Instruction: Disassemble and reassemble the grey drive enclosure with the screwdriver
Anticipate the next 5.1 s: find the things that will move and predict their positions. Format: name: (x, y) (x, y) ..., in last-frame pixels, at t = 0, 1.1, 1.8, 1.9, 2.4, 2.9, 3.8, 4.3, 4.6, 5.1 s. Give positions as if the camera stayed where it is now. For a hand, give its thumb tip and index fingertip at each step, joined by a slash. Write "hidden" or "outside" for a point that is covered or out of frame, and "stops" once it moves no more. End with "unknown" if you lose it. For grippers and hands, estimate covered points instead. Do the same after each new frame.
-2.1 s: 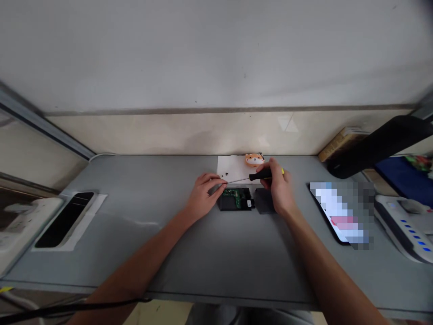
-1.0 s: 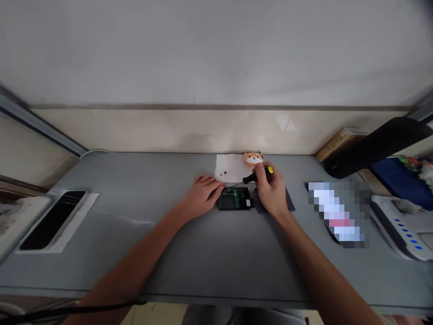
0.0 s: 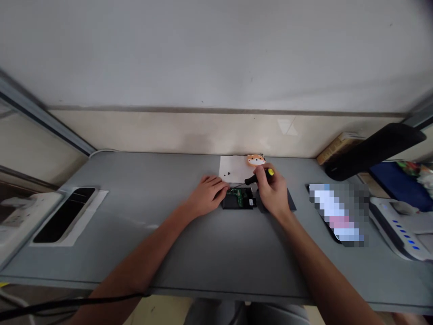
black and yellow screwdriver: (252, 180) (247, 169) (245, 170) (246, 172) (244, 172) (246, 173) (283, 211) (262, 207) (263, 189) (259, 169)
grey enclosure base with circuit board: (238, 198) (239, 197) (239, 196) (239, 197) (238, 197) (239, 197) (237, 198) (238, 198) (242, 202) (246, 203)
grey enclosure cover with red lettering: (276, 201) (276, 201) (276, 201) (276, 201) (276, 201) (276, 201) (271, 203) (250, 201) (246, 201) (249, 198)
left hand: (225, 187)/(228, 192) (226, 187)/(230, 190) (226, 188)/(229, 191) (226, 188)/(230, 191) (226, 187)/(229, 191) (225, 188)/(229, 191) (225, 207)/(233, 185) (228, 211)/(234, 185) (232, 212)/(237, 188) (233, 209)/(234, 193)
right hand: (257, 164)/(255, 173) (269, 145)/(245, 159) (259, 149)/(248, 162) (251, 154)/(252, 165) (251, 155)/(247, 162) (249, 155)/(245, 163) (276, 214)/(268, 190) (253, 212)/(243, 192) (248, 183)/(240, 182) (267, 157)/(259, 170)

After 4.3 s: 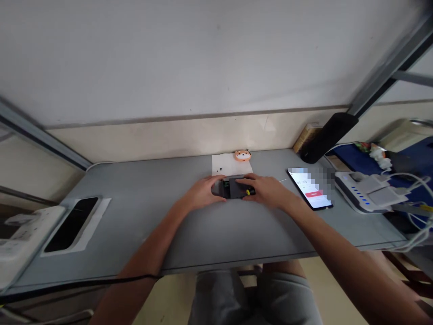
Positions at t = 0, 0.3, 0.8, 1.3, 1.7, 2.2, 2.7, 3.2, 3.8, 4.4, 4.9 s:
black and yellow screwdriver: (251, 191) (246, 173) (244, 161) (244, 162) (254, 162) (252, 165) (250, 168) (246, 163) (241, 164) (256, 164) (257, 167)
grey enclosure base with circuit board: (230, 188) (234, 191) (237, 192) (238, 192) (237, 185) (237, 183) (237, 181) (237, 180) (237, 181) (226, 181) (232, 182)
grey enclosure cover with red lettering: (240, 188) (236, 186) (239, 185) (239, 185) (238, 181) (238, 175) (238, 173) (237, 173) (237, 173) (226, 173) (233, 176)
left hand: (223, 200)/(226, 178) (227, 201)/(228, 179) (227, 197)/(226, 185) (223, 191)/(226, 185) (223, 181)/(224, 186) (221, 177)/(224, 182) (224, 182)/(226, 179) (224, 181)/(226, 182) (224, 182)/(227, 182) (212, 179)/(216, 183) (228, 183)/(237, 178)
right hand: (243, 197)/(234, 182) (234, 170)/(229, 171) (249, 150)/(245, 162) (249, 149)/(245, 163) (261, 150)/(259, 158) (258, 153)/(256, 162) (255, 155)/(253, 164) (250, 151)/(247, 161) (244, 153)/(242, 164) (261, 147)/(261, 159) (261, 151)/(262, 160)

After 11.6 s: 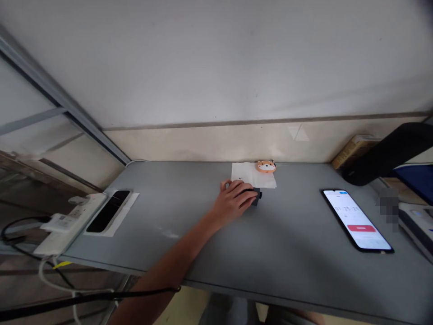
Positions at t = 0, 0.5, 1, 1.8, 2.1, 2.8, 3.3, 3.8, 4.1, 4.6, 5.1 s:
black and yellow screwdriver: hidden hidden (323, 162) (267, 175) (272, 176) (278, 181) (269, 182) (267, 179) (258, 180) (267, 178) (282, 183)
grey enclosure base with circuit board: (252, 198) (251, 197) (245, 197) (251, 196) (254, 201) (251, 197) (250, 192) (251, 193) (250, 193) (249, 193) (244, 193)
left hand: (251, 196)/(255, 196) (249, 196)/(257, 194) (234, 198)/(244, 187) (239, 194)/(241, 188) (241, 195)/(243, 192) (237, 188)/(237, 199) (230, 185)/(237, 187) (227, 191)/(241, 191) (227, 192)/(240, 193) (233, 194)/(242, 195) (235, 195)/(247, 189)

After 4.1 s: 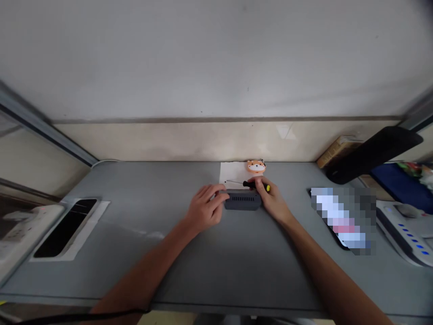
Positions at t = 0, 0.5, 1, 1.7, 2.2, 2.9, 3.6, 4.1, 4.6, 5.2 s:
black and yellow screwdriver: (250, 184) (258, 181) (274, 186) (279, 184) (277, 182) (279, 182) (278, 182) (295, 178) (297, 203) (283, 207)
grey enclosure base with circuit board: (242, 199) (240, 198) (235, 198) (236, 197) (241, 198) (239, 199) (236, 199) (241, 203) (243, 208) (243, 209)
left hand: (216, 198)/(230, 199) (223, 201)/(233, 202) (225, 201)/(238, 194) (228, 201)/(242, 192) (234, 203)/(244, 192) (226, 201)/(240, 192) (222, 199)/(224, 194) (227, 196)/(228, 190) (230, 196)/(233, 197) (226, 195)/(233, 194)
right hand: (255, 178)/(248, 184) (270, 168)/(258, 180) (284, 172)/(281, 179) (286, 169)/(285, 178) (284, 168)/(284, 178) (289, 166)/(286, 180) (287, 168)/(284, 179) (310, 162)/(303, 177) (313, 183)/(297, 202) (289, 184)/(283, 203)

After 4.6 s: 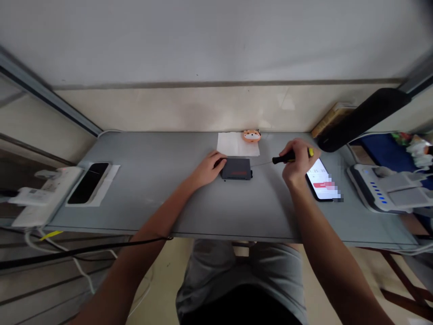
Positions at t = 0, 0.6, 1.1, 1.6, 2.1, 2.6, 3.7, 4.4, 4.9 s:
black and yellow screwdriver: (280, 159) (269, 165) (274, 158) (276, 157) (276, 157) (277, 156) (279, 156) (274, 154) (279, 151)
right hand: (295, 140)/(280, 159) (276, 144)/(269, 161) (283, 141)/(283, 153) (285, 140)/(284, 152) (284, 141)/(285, 152) (285, 140)/(286, 151) (285, 138)/(286, 150) (281, 137)/(281, 150) (286, 138)/(285, 149)

